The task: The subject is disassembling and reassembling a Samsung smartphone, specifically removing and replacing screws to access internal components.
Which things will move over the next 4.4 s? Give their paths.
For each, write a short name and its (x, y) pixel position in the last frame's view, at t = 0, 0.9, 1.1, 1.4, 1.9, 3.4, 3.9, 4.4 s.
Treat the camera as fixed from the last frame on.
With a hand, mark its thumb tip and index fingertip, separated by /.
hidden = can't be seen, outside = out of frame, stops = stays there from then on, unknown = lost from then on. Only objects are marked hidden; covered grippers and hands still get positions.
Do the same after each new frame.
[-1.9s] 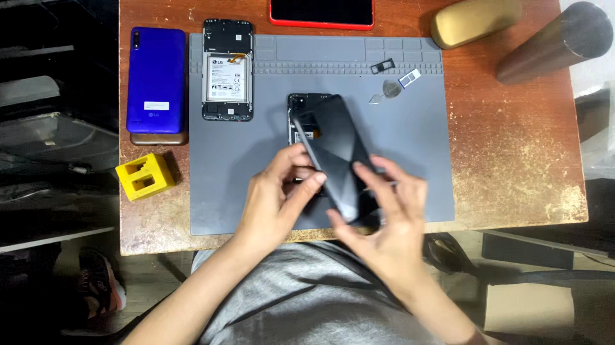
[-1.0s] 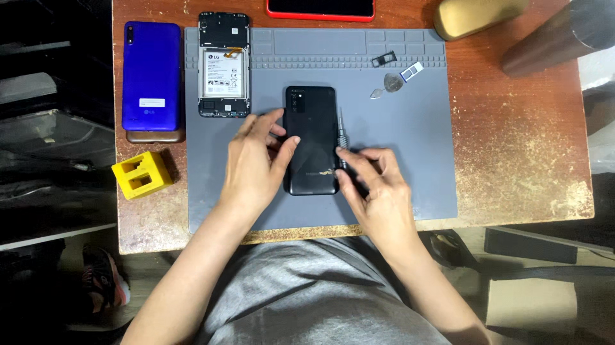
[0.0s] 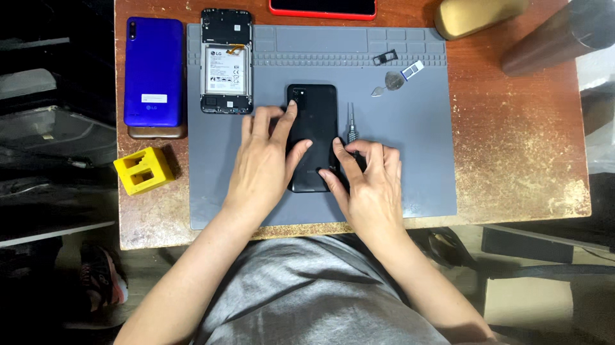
black Samsung phone back cover: (313, 138) (316, 136) (318, 135) (321, 134) (328, 133) (324, 139) (318, 152) (321, 164)
left hand: (308, 145)/(295, 111) (314, 118)/(287, 108) (318, 125)/(286, 101) (320, 120)/(295, 100) (321, 119)/(300, 100) (316, 120)/(309, 115) (309, 142)/(300, 134) (313, 165)/(301, 152)
right hand: (323, 170)/(334, 145) (322, 171)/(325, 140) (324, 169)/(325, 141) (323, 170)/(328, 141) (324, 171)/(335, 139) (348, 142)/(350, 127) (345, 146)/(346, 149) (347, 161)/(345, 160)

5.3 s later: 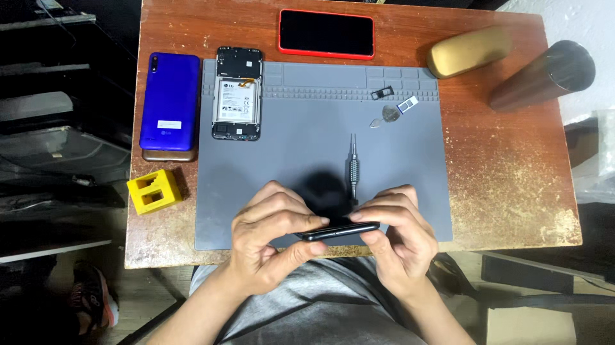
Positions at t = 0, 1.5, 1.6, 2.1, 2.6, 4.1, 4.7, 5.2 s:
black Samsung phone back cover: (336, 233) (320, 166) (318, 166) (316, 168) stops
blue LG phone back cover: (170, 102) (170, 102) (170, 102) (170, 102) (170, 102) (237, 81) (238, 86) (261, 109)
LG phone body with exposed battery: (237, 93) (237, 93) (237, 93) (237, 93) (237, 93) hidden hidden (282, 111)
left hand: (326, 246)/(325, 224) (304, 202)/(292, 171) (304, 200)/(292, 169) (306, 198)/(289, 168) (302, 201)/(282, 166) (274, 111)/(214, 72) (263, 120)/(207, 78) (277, 147)/(235, 110)
right hand: (368, 232)/(356, 216) (332, 192)/(338, 173) (331, 191)/(338, 168) (327, 190)/(340, 167) (328, 191)/(342, 164) (316, 201)/(324, 167) (314, 200)/(322, 167) (290, 148)/(285, 126)

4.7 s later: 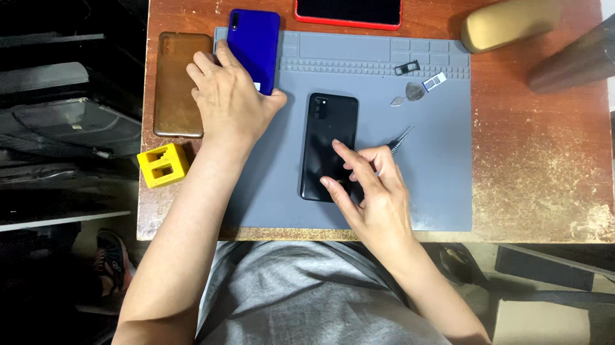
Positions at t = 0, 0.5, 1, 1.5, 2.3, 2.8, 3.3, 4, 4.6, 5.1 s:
blue LG phone back cover: (252, 55) (275, 80) (296, 114) (309, 159) (315, 202) (326, 219) (341, 193) (337, 198) (331, 205) (291, 202)
left hand: (276, 93)/(219, 45) (291, 122)/(247, 80) (307, 166)/(265, 106) (284, 159)/(281, 132) (286, 185)/(297, 171) (305, 217)/(315, 194) (313, 214)/(314, 175) (312, 215)/(317, 197) (302, 217)/(305, 206) (256, 219)/(262, 208)
right hand: (327, 179)/(337, 145) (304, 123)/(300, 99) (301, 141)/(311, 115) (328, 178)/(331, 156) (337, 218)/(336, 196) (348, 235)/(353, 215) (363, 211)/(362, 187) (360, 212)/(355, 190) (355, 217)/(347, 203) (323, 212)/(315, 200)

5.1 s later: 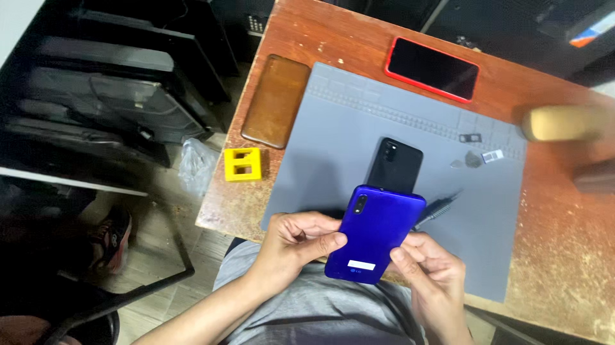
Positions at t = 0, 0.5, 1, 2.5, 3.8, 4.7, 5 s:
blue LG phone back cover: (373, 234) (357, 219) (355, 219) (353, 215) (358, 225) stops
left hand: (344, 239)/(348, 231) (327, 225)/(335, 215) (325, 223)/(334, 214) (320, 220)/(327, 212) (332, 230)/(337, 218) stops
right hand: (395, 252)/(388, 239) (383, 237)/(378, 225) (381, 236)/(376, 225) (380, 231)/(378, 213) (382, 241)/(375, 228) (385, 240)/(376, 231) (385, 241)/(377, 234)

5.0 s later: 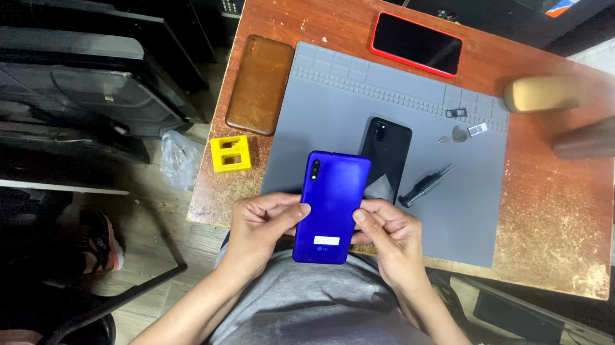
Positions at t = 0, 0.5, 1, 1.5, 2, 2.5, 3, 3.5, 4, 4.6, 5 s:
blue LG phone back cover: (331, 206) (331, 198) (324, 163) (330, 177) (359, 215) (383, 234) (380, 244) (385, 265) (379, 261) (369, 227) (364, 214)
LG phone body with exposed battery: hidden hidden hidden hidden hidden (381, 220) (376, 227) (376, 244) (384, 240) (369, 222) (370, 227)
left hand: (305, 210)/(308, 200) (309, 201)/(313, 189) (300, 166)/(307, 161) (314, 169)/(314, 170) (352, 232)/(344, 225) (357, 243)/(362, 230) (353, 251)/(358, 239) (357, 264)/(354, 243) (361, 275)/(355, 239) (346, 253)/(340, 241) (334, 235)/(326, 236)
right hand: (358, 215)/(350, 209) (358, 201)/(347, 192) (349, 167)/(340, 165) (352, 181)/(345, 179) (370, 214)/(368, 214) (363, 224)/(365, 216) (356, 229)/(359, 217) (357, 241)/(367, 227) (386, 231)/(376, 224) (384, 225)/(386, 208) (387, 229)/(384, 223)

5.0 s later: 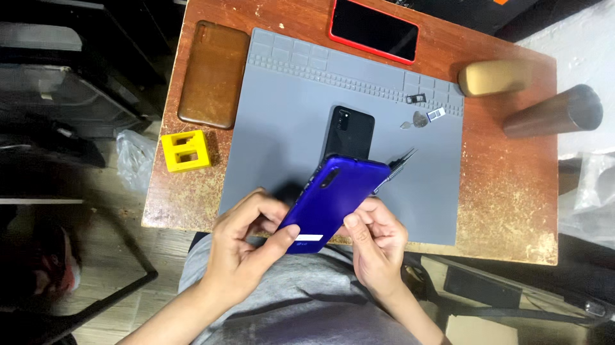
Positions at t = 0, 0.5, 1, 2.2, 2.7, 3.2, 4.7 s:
blue LG phone back cover: (329, 203) (319, 210) (336, 235) (293, 227) (322, 205) (327, 191) (322, 192)
LG phone body with exposed battery: (334, 216) (335, 222) (337, 228) (298, 220) hidden hidden hidden
translucent brown phone case: (213, 75) (213, 75) (213, 75) (213, 75) (213, 75) (216, 60) (321, 192)
left hand: (298, 227)/(290, 230) (294, 213)/(284, 227) (299, 236)/(296, 220) (295, 221)/(300, 216) (296, 210)/(278, 222) (234, 99)/(186, 39) (313, 207)/(305, 176)
right hand: (353, 217)/(350, 212) (345, 227)/(340, 215) (348, 238)/(346, 223) (339, 251)/(339, 229) (338, 225)/(344, 206) (342, 202)/(340, 189) (338, 202)/(332, 199)

